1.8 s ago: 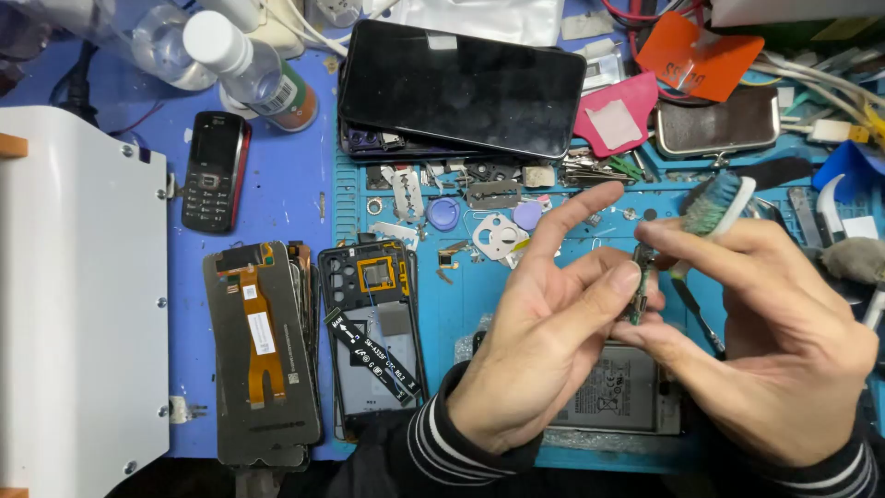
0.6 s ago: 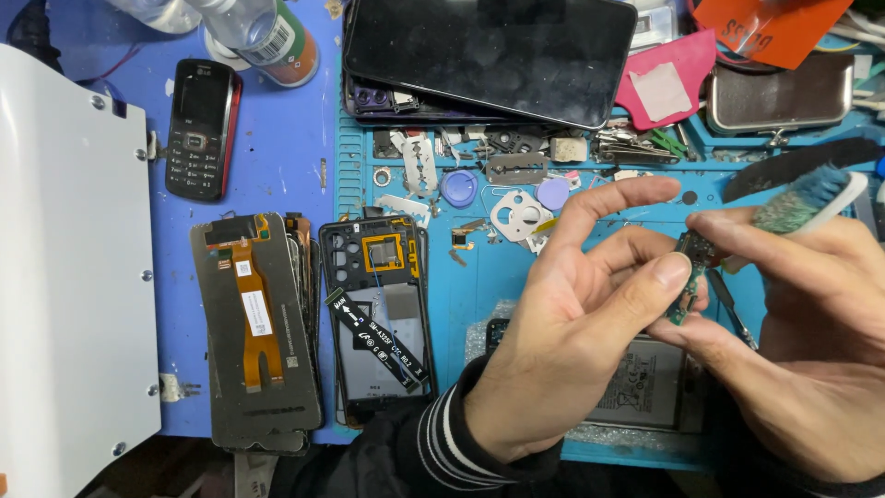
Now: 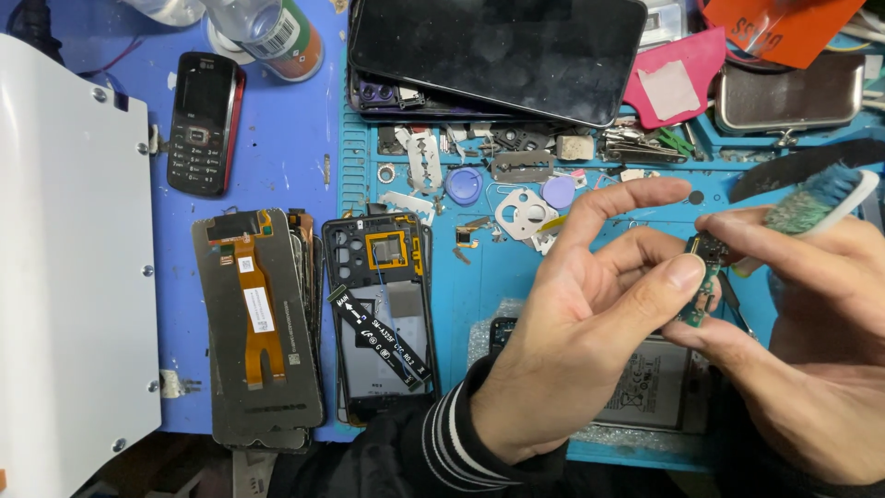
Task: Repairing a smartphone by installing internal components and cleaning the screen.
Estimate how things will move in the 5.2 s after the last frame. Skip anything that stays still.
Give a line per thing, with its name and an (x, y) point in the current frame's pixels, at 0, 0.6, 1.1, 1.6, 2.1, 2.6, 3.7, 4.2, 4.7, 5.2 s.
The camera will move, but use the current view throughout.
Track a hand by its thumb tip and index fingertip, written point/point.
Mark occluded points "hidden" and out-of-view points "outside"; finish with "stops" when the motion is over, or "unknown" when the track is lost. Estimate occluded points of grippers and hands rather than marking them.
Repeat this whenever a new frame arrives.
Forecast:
small green charging circuit board: (704, 279) (701, 276) (703, 275) (706, 279) (706, 276) (715, 261) (738, 252) (740, 260) (766, 291) (661, 239)
white toothbrush with blue-green bristles: (802, 224) (811, 227) (817, 226) (805, 227) (806, 224) (818, 221) (752, 269) (737, 282) (780, 281) (881, 286)
left hand: (684, 279)/(685, 191) (687, 277)/(686, 189) (683, 276)/(679, 188) (688, 284)/(677, 169) (691, 283)/(660, 169) (703, 297)/(664, 168) (731, 303)/(632, 118) (738, 308)/(654, 125) (772, 346)/(697, 151) (677, 302)/(606, 123)
right hand: (686, 331)/(732, 223) (685, 329)/(736, 226) (683, 331)/(737, 227) (688, 339)/(737, 225) (693, 337)/(735, 224) (698, 333)/(752, 217) (730, 305)/(781, 295) (725, 320)/(738, 316) (759, 319)/(782, 318) (868, 335)/outside

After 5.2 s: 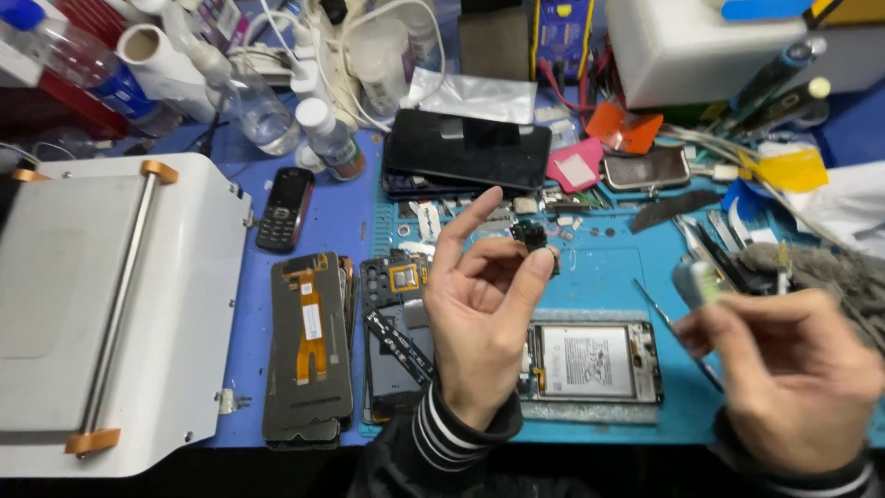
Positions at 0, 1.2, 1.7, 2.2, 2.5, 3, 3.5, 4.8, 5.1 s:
small green charging circuit board: (532, 241) (693, 367) (720, 381) (673, 356) (665, 350) (657, 351) (654, 348) (646, 346) (642, 340)
white toothbrush with blue-green bristles: (700, 281) (725, 292) stops
left hand: (544, 266)/(497, 195) (599, 382)/(613, 361) (626, 395)/(629, 359) (672, 441)/(651, 354) (668, 441)/(657, 351) (663, 433)/(644, 352) (655, 432)/(642, 360) (663, 429)/(650, 367) (664, 441)/(654, 373)
right hand: (714, 317)/(734, 318) (739, 395)/(756, 372) (769, 372)/(746, 344) (690, 346)/(694, 312) (681, 346)/(684, 311) (675, 345)/(677, 311) (667, 345)/(667, 307) (662, 348)/(665, 310) (730, 364)/(724, 331)

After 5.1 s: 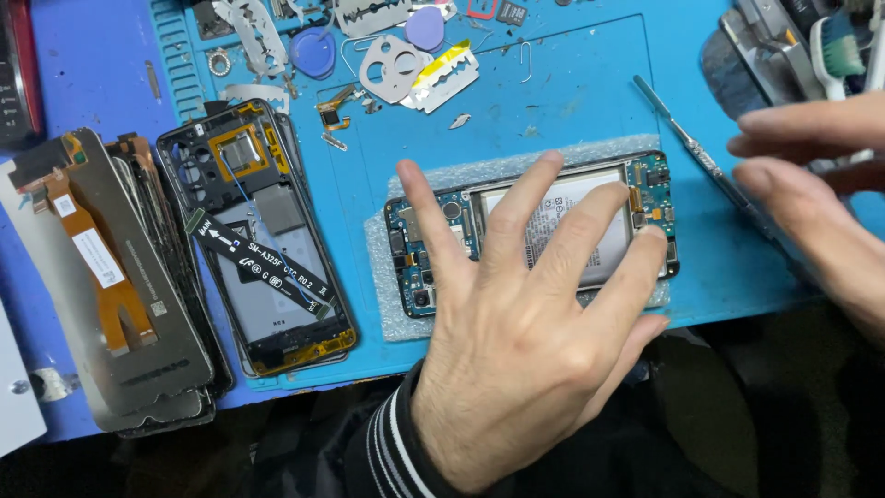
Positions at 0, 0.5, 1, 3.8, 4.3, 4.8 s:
small green charging circuit board: (654, 194) (651, 194) (645, 192) (641, 216) stops
left hand: (658, 320)/(655, 228) (658, 320)/(647, 224) (650, 306)/(640, 217) (216, 268)/(209, 288) (207, 282)/(214, 293) (299, 268)/(281, 271)
right hand: (752, 182)/(747, 134) (706, 269)/(667, 215) (722, 266)/(653, 207) unknown

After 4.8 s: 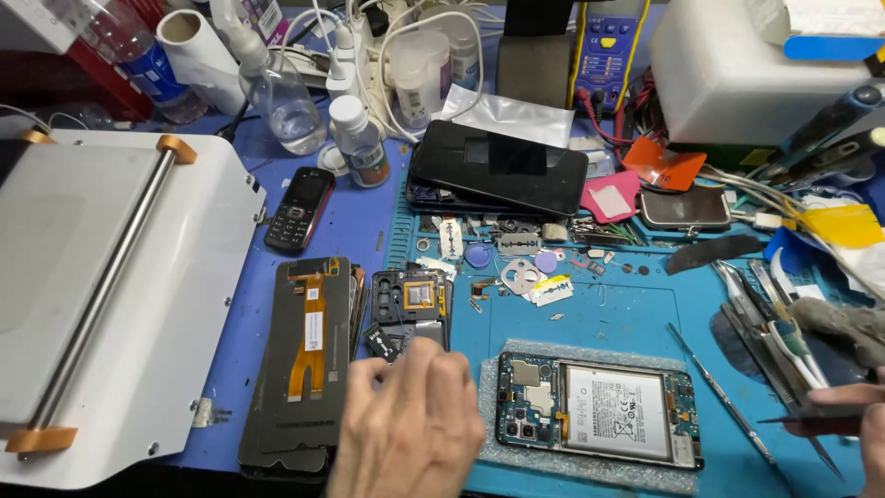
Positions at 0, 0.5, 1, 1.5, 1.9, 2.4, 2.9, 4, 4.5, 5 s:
dark precision screwdriver: (837, 415) (800, 381) (799, 398) (770, 401) (775, 406) (765, 403) (759, 406) (750, 406) (740, 390) (742, 397)
left hand: (463, 378)/(459, 375) (626, 387)/(626, 391) (655, 394)/(653, 374) (649, 384)/(651, 371) (659, 386)/(664, 367) (662, 400)/(654, 405) (656, 394)/(652, 397) outside/(672, 408) outside/(673, 409) outside/(673, 411)
right hand: outside/(872, 358) (771, 381)/(762, 355) (806, 389)/(800, 376) (786, 395)/(772, 377) (817, 411)/(807, 374) (791, 398)/(773, 401) (798, 401)/(777, 401) (792, 417)/(775, 405) (767, 398)/(748, 343) (775, 396)/(759, 359)

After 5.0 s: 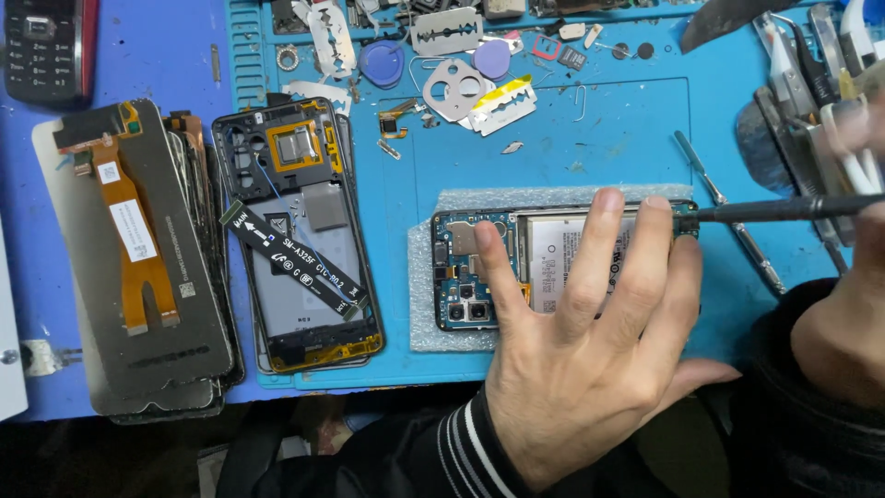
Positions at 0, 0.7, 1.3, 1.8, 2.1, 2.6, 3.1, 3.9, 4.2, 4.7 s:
dark precision screwdriver: (791, 209) (791, 201) (871, 247) (805, 233) stops
left hand: (742, 363)/(685, 243) (745, 359)/(689, 239) (742, 364)/(708, 251) (667, 390)/(693, 370) (651, 382)/(672, 361) (652, 365)/(665, 348) (652, 370)/(664, 348) (724, 377)/(686, 262) (727, 349)/(687, 251) (728, 353)/(701, 256)
right hand: (836, 200)/(839, 149) (837, 182)/(803, 157) (812, 199)/(795, 182) (740, 283)/(732, 244) (733, 297)/(689, 264) (719, 303)/(675, 275) (712, 322)/(671, 275) (776, 288)/(774, 252) (772, 294)/(770, 259) (777, 280)/(775, 251)

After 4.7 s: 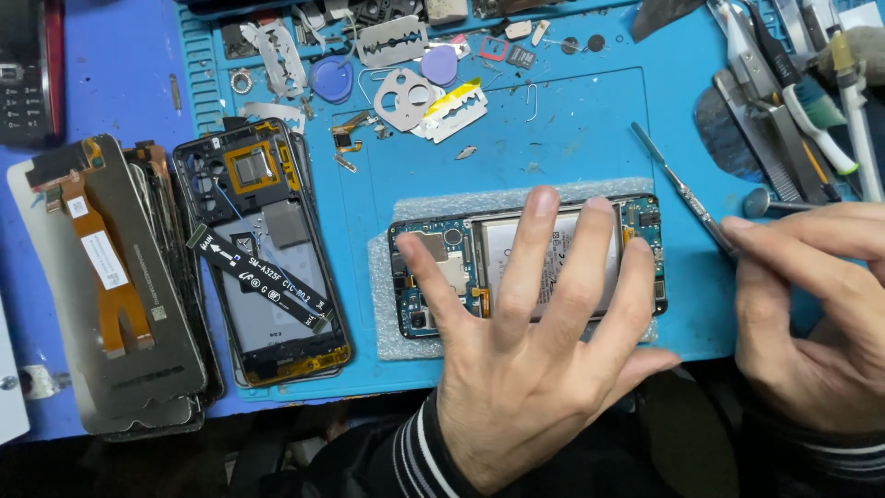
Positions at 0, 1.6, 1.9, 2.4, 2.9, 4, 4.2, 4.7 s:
black flex cable with white lettering: (259, 277) (259, 277) (259, 277) (290, 235) (268, 241) (701, 458) (758, 360) (590, 239)
left hand: (685, 335)/(651, 238) (491, 487)/outside (478, 476)/(502, 476) (459, 461)/(464, 452) (458, 456)/(463, 439) outside (490, 433)/(495, 452) (538, 317)/(461, 245)
right hand: (748, 258)/(741, 229) (748, 198)/(773, 144) (311, 299)/(282, 256) (294, 256)/(302, 203) (277, 260)/(270, 226) (701, 482)/(682, 428) (766, 393)/(770, 328) (632, 290)/(601, 238)

